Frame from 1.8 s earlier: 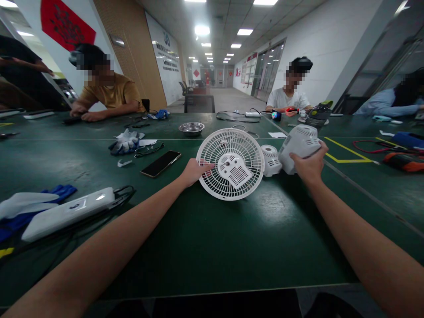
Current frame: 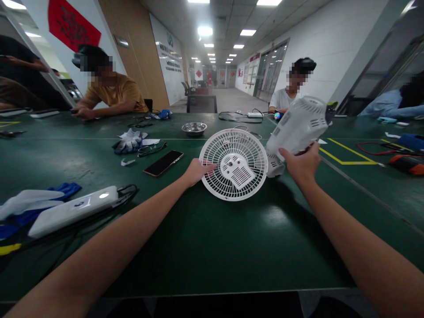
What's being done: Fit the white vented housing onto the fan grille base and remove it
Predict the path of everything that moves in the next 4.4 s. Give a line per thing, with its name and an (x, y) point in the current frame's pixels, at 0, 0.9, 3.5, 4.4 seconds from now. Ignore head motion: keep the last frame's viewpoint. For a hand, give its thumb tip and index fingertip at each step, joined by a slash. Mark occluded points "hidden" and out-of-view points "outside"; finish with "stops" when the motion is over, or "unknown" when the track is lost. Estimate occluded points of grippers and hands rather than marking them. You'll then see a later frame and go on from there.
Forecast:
large white vented housing: (298, 128) (282, 140) (313, 139) (304, 151)
right hand: (280, 150)/(304, 141) (268, 157)/(288, 150) (304, 147)/(341, 131) (259, 169)/(270, 165)

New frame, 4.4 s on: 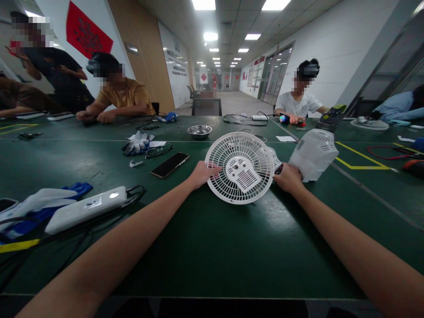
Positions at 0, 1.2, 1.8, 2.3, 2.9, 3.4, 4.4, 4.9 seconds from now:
round white fan grille base with motor: (240, 168) (237, 174) (232, 184) (232, 184) (231, 184) (228, 189) stops
small white vented housing: (274, 161) (274, 161) (274, 161) (266, 160) (264, 153) (245, 156) (244, 166) (241, 166)
left hand: (222, 168)/(220, 168) (201, 149)/(217, 161) (216, 163)/(220, 166) (217, 163)/(220, 166) (217, 163)/(219, 166) (219, 154)/(225, 155) (233, 182)/(235, 168) (232, 180)/(234, 167)
right hand: (266, 172)/(277, 168) (257, 173)/(263, 154) (248, 182)/(253, 162) (265, 169)/(274, 153) (279, 154)/(266, 159) (256, 170)/(263, 151) (252, 181)/(253, 156) (250, 180)/(251, 155)

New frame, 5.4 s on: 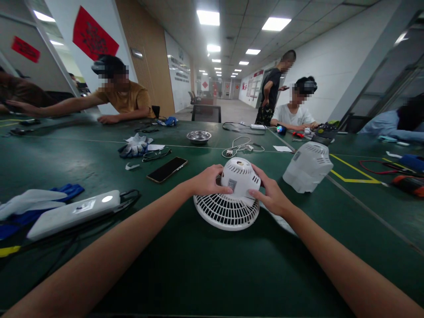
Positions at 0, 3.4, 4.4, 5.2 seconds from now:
left hand: (231, 192)/(232, 177) (230, 195)/(234, 176) (234, 205)/(237, 157) (235, 202)/(237, 158)
right hand: (248, 191)/(249, 163) (241, 192)/(248, 165) (249, 204)/(247, 166) (249, 203)/(247, 168)

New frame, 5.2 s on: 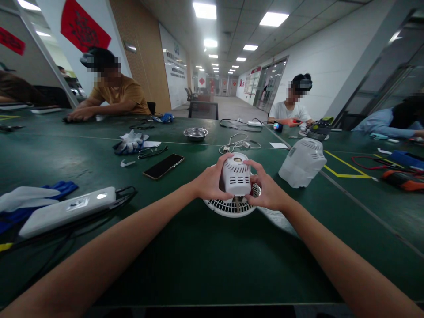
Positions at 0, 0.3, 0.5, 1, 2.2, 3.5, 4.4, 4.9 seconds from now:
round white fan grille base with motor: (231, 193) (231, 193) (231, 193) (231, 188) (240, 198) (240, 194) (237, 187) (239, 187)
small white vented housing: (237, 174) (237, 174) (236, 174) (229, 168) (241, 176) (241, 174) (246, 170) (252, 171)
left hand: (232, 197)/(233, 154) (232, 197)/(234, 154) (231, 197)/(234, 154) (222, 187)/(220, 151) (236, 201)/(236, 159) (240, 198)/(233, 157) (232, 188)/(230, 167) (223, 171)/(217, 163)
right hand: (245, 198)/(243, 163) (245, 197)/(244, 163) (245, 195)/(243, 163) (248, 179)/(247, 163) (240, 196)/(252, 155) (236, 192)/(253, 152) (247, 188)/(256, 155) (250, 183)/(262, 154)

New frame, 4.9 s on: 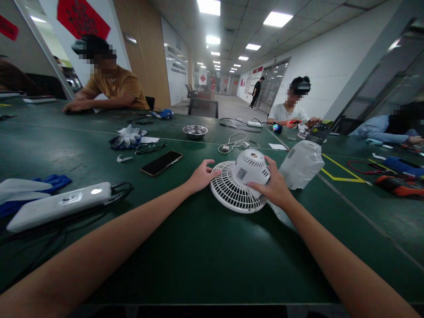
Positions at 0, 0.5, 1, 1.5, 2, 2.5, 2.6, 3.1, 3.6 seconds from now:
round white fan grille base with motor: (238, 186) (232, 191) (229, 197) (228, 201) (227, 200) (227, 198) (228, 192) stops
small white vented housing: (251, 171) (247, 173) (246, 175) (243, 177) (243, 177) (243, 178) (242, 176) stops
left hand: (221, 170)/(215, 162) (211, 167)/(207, 172) (235, 186)/(237, 162) (234, 191)/(235, 175) (234, 191)/(233, 176) (231, 191)/(233, 171) (229, 182)/(233, 163) (234, 201)/(234, 152) (236, 199)/(237, 158)
right hand: (248, 183)/(262, 155) (246, 187)/(256, 159) (248, 189)/(251, 163) (246, 190)/(247, 166) (244, 191)/(248, 160) (243, 194)/(251, 157) (245, 191)/(253, 156) (247, 197)/(248, 162) (247, 198)/(245, 164)

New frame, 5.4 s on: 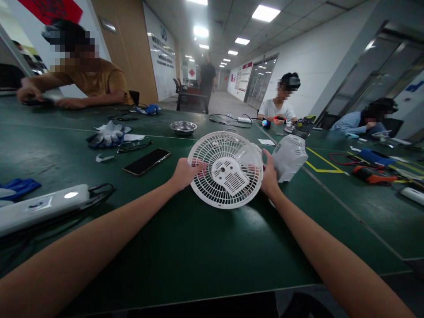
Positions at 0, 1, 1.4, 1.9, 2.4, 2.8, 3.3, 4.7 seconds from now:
large white vented housing: (289, 158) (285, 155) (291, 148) (269, 148) (288, 152) (289, 152) (285, 148) (286, 156)

